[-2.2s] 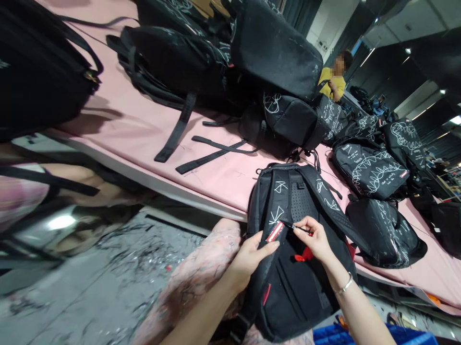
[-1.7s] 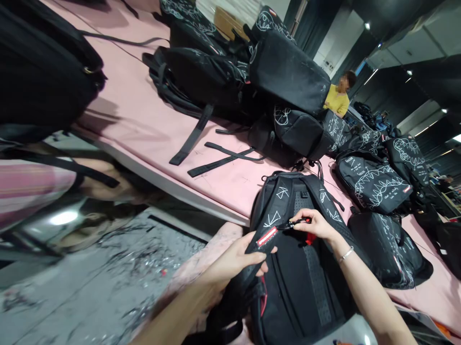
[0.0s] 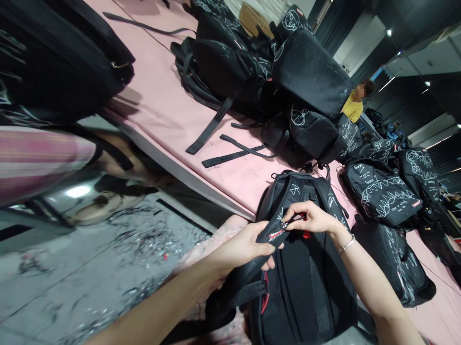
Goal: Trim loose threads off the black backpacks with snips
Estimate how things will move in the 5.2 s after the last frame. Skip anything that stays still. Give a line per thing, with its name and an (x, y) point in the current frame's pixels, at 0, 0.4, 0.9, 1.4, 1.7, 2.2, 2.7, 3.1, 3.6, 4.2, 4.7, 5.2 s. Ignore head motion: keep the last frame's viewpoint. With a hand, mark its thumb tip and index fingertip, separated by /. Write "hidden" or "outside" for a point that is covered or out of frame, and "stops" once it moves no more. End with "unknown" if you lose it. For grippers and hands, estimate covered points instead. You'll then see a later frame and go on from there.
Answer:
black backpack with white scribbles: (303, 259) (303, 258) (309, 256) (312, 262) (314, 262) (326, 264) (338, 271) (336, 273) (336, 274) (328, 272) (334, 264) (334, 264)
thread snips with red ribbon: (290, 223) (300, 213) (297, 215) (291, 218) (290, 221) (316, 233) (323, 239) (325, 242) (324, 243) (321, 257) (319, 264) (304, 275)
left hand: (279, 251)/(282, 242) (269, 242)/(274, 234) (272, 244)/(278, 236) (277, 244)/(282, 237) (285, 245)/(288, 238) (303, 250)/(307, 230) (320, 252)/(321, 234) (323, 252)/(326, 233) (325, 257)/(327, 236) (291, 241)/(287, 243) (270, 224)/(269, 219) (264, 194)/(254, 203)
right hand: (286, 229)/(284, 226) (301, 216)/(300, 208) (298, 217)/(295, 212) (293, 221)/(289, 217) (294, 224)/(289, 220) (323, 237)/(319, 229) (334, 249)/(327, 237) (335, 252)/(330, 240) (334, 252)/(328, 243) (326, 264)/(324, 257) (323, 269)/(319, 262) (311, 275)/(308, 271)

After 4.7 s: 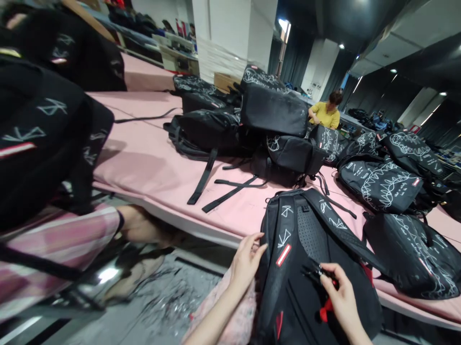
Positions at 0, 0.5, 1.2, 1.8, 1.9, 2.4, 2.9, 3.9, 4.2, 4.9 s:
black backpack with white scribbles: (316, 273) (316, 273) (299, 279) (299, 274) (302, 270) (314, 270) (315, 257) (298, 254) (306, 256) (307, 255)
thread snips with red ribbon: (318, 272) (309, 288) (277, 215) (268, 211) (284, 213) (387, 264) (343, 288) (315, 316) (329, 301) (329, 300)
left hand: (264, 248)/(264, 243) (248, 222)/(242, 233) (252, 211)/(254, 214) (243, 211)/(244, 213) (235, 240)/(229, 224) unknown
right hand: (322, 277)/(319, 271) (314, 286)/(313, 284) (280, 218)/(277, 214) (271, 212)/(270, 211) (287, 215)/(286, 211) (385, 264)/(383, 276) (333, 306)/(329, 293) (300, 327)/(302, 322) (334, 310)/(327, 296) (334, 303)/(328, 299)

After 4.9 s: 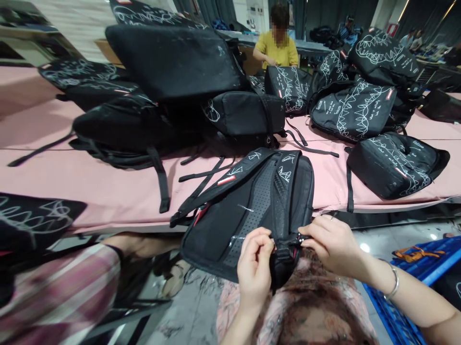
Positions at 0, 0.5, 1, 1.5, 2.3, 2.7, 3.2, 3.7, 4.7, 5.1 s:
thread snips with red ribbon: (299, 238) (307, 233) (291, 260) (306, 231) (290, 230) (305, 232) (316, 234) (311, 256) (296, 253) (300, 250)
left hand: (267, 242)/(272, 247) (263, 236)/(266, 232) (280, 229)/(270, 236) (272, 222)/(270, 227) (274, 223)/(271, 229) (272, 224)/(269, 230) (290, 264)/(299, 257) (200, 259)/(202, 260) (284, 259)/(287, 270) (283, 261)/(283, 265)
right hand: (302, 239)/(300, 236) (307, 239)/(300, 230) (290, 251)/(294, 261) (312, 234)/(307, 232) (295, 231)/(292, 229) (306, 239)/(302, 233) (297, 246)/(304, 255) (305, 257)/(314, 264) (303, 256)/(300, 255) (307, 253)/(303, 251)

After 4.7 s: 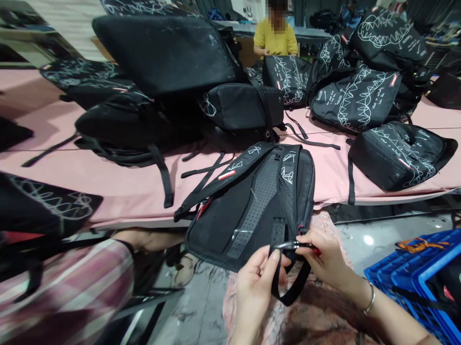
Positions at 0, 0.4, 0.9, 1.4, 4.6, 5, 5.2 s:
black backpack with white scribbles: (254, 209) (255, 208) (255, 209) (255, 208) (305, 150) (329, 155) (325, 168)
thread snips with red ribbon: (294, 245) (298, 243) (310, 231) (297, 239) (414, 92) outside outside
left hand: (281, 251)/(285, 261) (280, 253)/(280, 257) (293, 263)/(291, 255) (278, 253)/(276, 242) (267, 145)/(283, 64) (324, 139)/(365, 84) (242, 81)/(262, 26)
right hand: (301, 248)/(298, 247) (305, 245)/(301, 243) (296, 237)/(302, 239) (306, 244)/(299, 237) (383, 100)/(347, 117) (458, 182)/(388, 158) (426, 117)/(391, 122)

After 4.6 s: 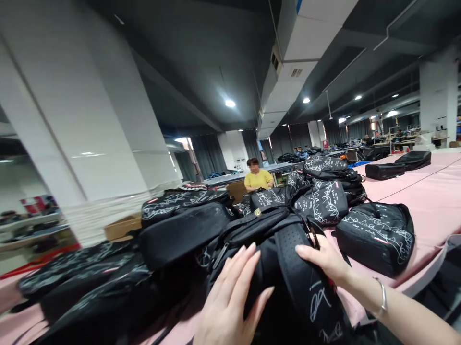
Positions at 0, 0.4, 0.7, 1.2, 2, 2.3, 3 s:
black backpack with white scribbles: (277, 287) (286, 287) (292, 292) (290, 294) (287, 296) (280, 309) (263, 335)
thread snips with red ribbon: (312, 237) (337, 253) (331, 226) (334, 235) (327, 244) (311, 285) (248, 247)
left hand: (260, 291)/(260, 257) (287, 273)/(293, 242) (245, 262)/(251, 236) (235, 283)/(251, 259) (228, 296)/(230, 281) (247, 318)/(242, 304) (198, 305)/(209, 306)
right hand: (298, 252)/(294, 255) (327, 281)/(311, 275) (322, 244)/(317, 245) (324, 251)/(317, 250) (318, 241)/(319, 232) (299, 268)/(295, 265) (249, 256)/(245, 243)

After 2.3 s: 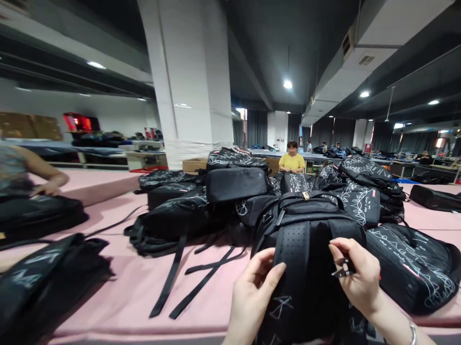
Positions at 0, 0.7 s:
black backpack with white scribbles: (310, 273) (297, 284)
thread snips with red ribbon: (343, 269) (297, 210)
left hand: (283, 265)/(277, 253) (255, 235)/(258, 241)
right hand: (333, 250)/(331, 245) (297, 218)/(295, 206)

